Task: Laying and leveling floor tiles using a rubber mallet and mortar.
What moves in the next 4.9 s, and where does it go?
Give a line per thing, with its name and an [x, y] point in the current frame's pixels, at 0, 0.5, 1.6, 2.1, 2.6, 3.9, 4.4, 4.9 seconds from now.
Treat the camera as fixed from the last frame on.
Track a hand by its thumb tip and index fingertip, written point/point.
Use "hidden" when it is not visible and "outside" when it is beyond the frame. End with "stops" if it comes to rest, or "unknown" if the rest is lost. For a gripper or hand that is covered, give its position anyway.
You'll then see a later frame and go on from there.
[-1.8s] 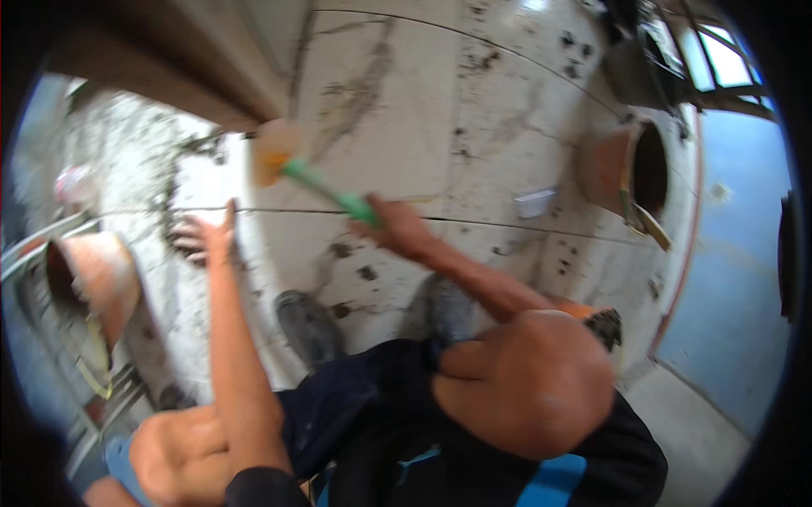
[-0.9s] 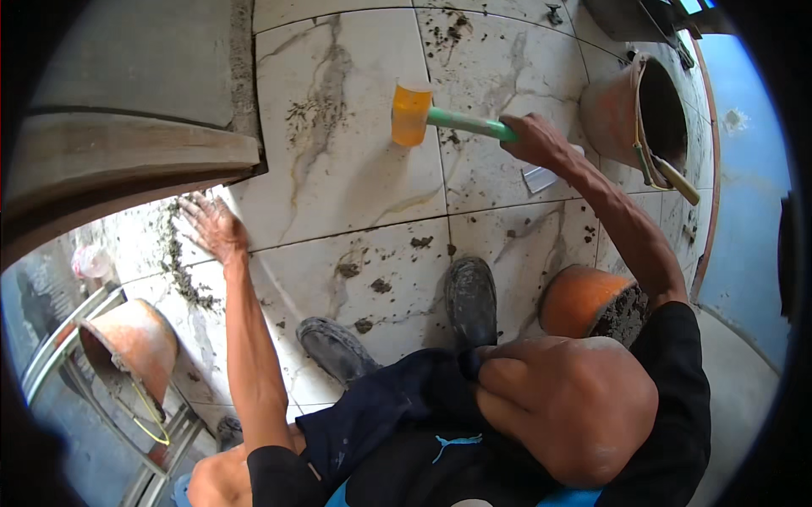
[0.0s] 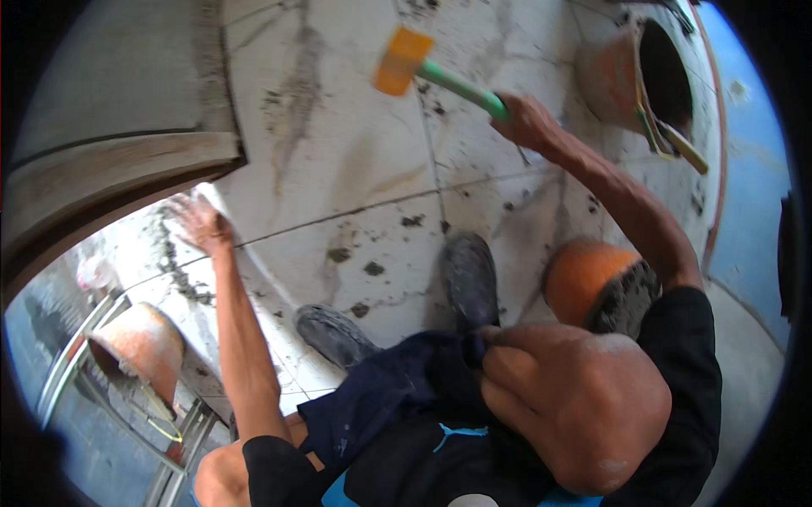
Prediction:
rubber mallet with orange head and green handle: [439, 76] [361, 23] [344, 26] [351, 44] [437, 68] [514, 99] stops
left hand: [203, 194]/[179, 191] [205, 180]/[176, 187] [203, 178]/[173, 184] [205, 173]/[176, 183] [222, 204]/[210, 175] [190, 86]/[178, 61] [175, 50]/[182, 37] [190, 95]/[199, 71]
right hand: [501, 121]/[497, 113] [419, 51]/[422, 44] [405, 52]/[408, 45] [411, 67]/[412, 61] [480, 95]/[498, 78] [540, 149]/[564, 140] stops

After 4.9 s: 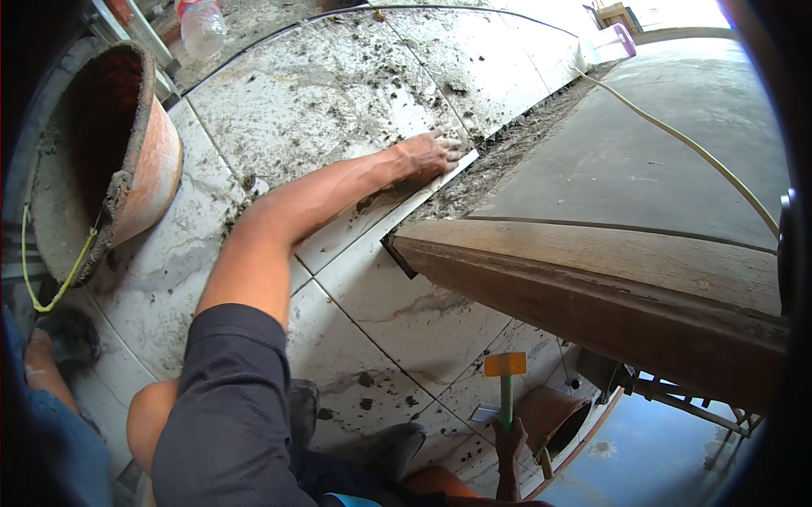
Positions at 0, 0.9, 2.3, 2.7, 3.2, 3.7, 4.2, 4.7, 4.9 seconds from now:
rubber mallet with orange head and green handle: [506, 389] [500, 300] [488, 302] [500, 295] [488, 293] [515, 306] [500, 299] [487, 303] [484, 305]
left hand: [433, 160]/[454, 163] [373, 223]/[386, 202] [358, 207]/[335, 171] [348, 206]/[321, 171] [354, 212]/[324, 175] [363, 190]/[334, 156] [355, 189]/[332, 154] stops
right hand: [493, 419]/[505, 423] [492, 324]/[495, 329] [467, 333]/[470, 339] [475, 326]/[477, 331] [468, 327]/[470, 331] [483, 328]/[479, 333] [473, 326]/[477, 331] stops

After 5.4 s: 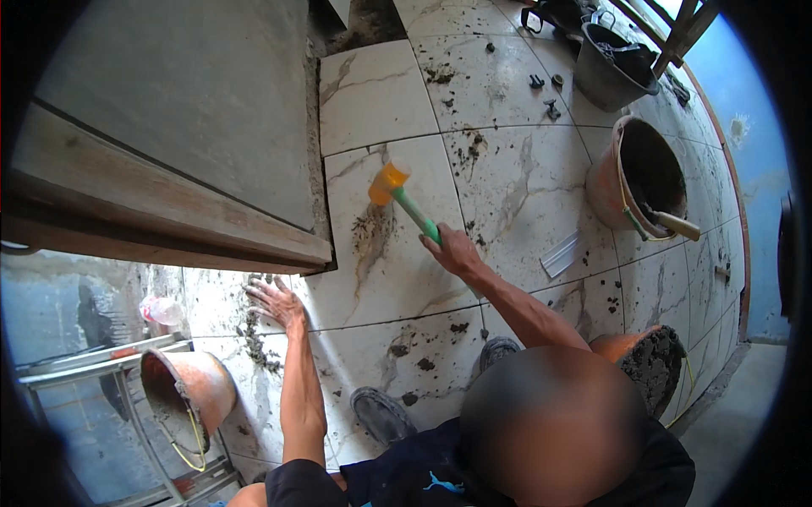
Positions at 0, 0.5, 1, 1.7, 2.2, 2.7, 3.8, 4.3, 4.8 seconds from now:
rubber mallet with orange head and green handle: [409, 207] [405, 205] [395, 193] [394, 201] [395, 206] [397, 198] [409, 212] [395, 202] [404, 224]
right hand: [424, 239]/[440, 235] [419, 234]/[434, 230] [406, 232]/[421, 227] [410, 239]/[425, 233] [411, 242]/[426, 236] [411, 238]/[428, 234] [423, 247]/[438, 242] [412, 240]/[427, 235] [422, 260]/[437, 254]

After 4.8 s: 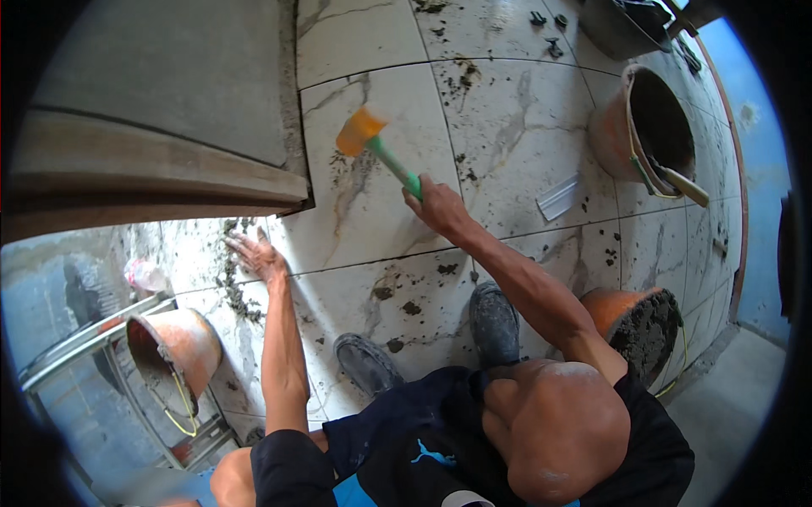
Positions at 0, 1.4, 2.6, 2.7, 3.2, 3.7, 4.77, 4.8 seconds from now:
rubber mallet with orange head and green handle: [387, 157] [393, 139] [400, 136] [393, 151] [378, 147] [384, 161] stops
left hand: [261, 227]/[231, 232] [256, 227]/[228, 232] [263, 233]/[239, 244] [265, 232]/[242, 244] [270, 231]/[246, 245] stops
right hand: [407, 195]/[424, 189] [418, 173]/[433, 168] [398, 182]/[414, 181] [396, 184]/[413, 182] [390, 181]/[407, 174] [397, 198]/[413, 189] [402, 200]/[418, 193] [402, 201]/[418, 195]

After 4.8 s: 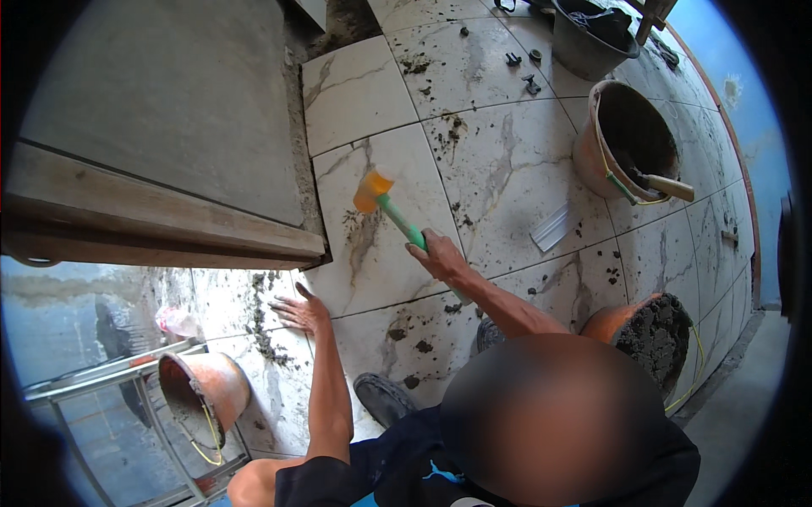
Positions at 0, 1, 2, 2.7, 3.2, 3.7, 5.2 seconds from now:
rubber mallet with orange head and green handle: [395, 215] [413, 287] [409, 314] [388, 330] [375, 352] [371, 313] [353, 303]
left hand: [300, 283]/[276, 298] [300, 270]/[270, 270] [325, 305]/[279, 274] [324, 318]/[285, 279] [311, 322]/[280, 290] [310, 323]/[281, 289] [318, 319]/[278, 283]
right hand: [408, 251]/[422, 244] [442, 270]/[440, 260] [434, 311]/[433, 297] [418, 326]/[417, 312] [412, 341]/[409, 328] [407, 324]/[413, 310] [381, 313]/[391, 303]

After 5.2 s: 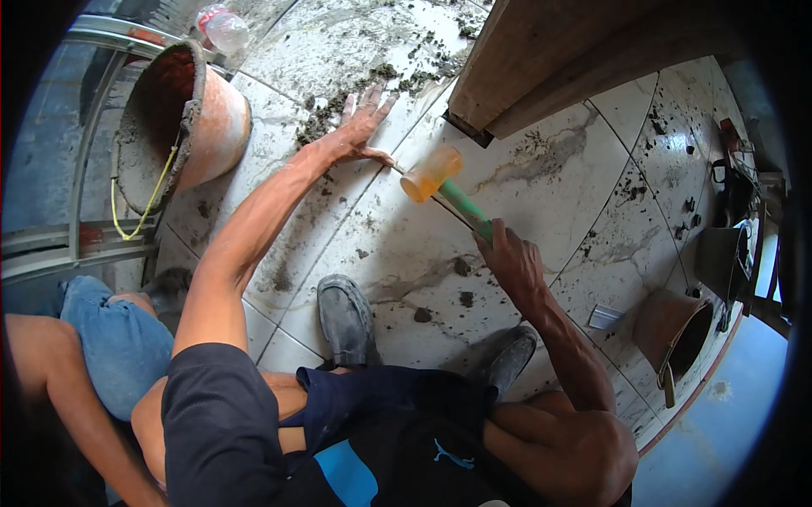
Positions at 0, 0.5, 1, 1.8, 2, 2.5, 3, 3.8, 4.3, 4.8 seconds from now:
rubber mallet with orange head and green handle: [459, 200] [449, 221] [468, 203] [478, 196] [482, 188] [481, 198] [479, 201] [462, 208] [559, 210] [588, 184]
right hand: [477, 239]/[493, 241] [477, 243]/[494, 237] [488, 234]/[508, 231] [498, 228]/[516, 229] [495, 229]/[515, 227] [494, 229]/[513, 229] [496, 231]/[515, 229] [494, 224]/[510, 222] [559, 239]/[569, 247] [575, 204]/[580, 216]

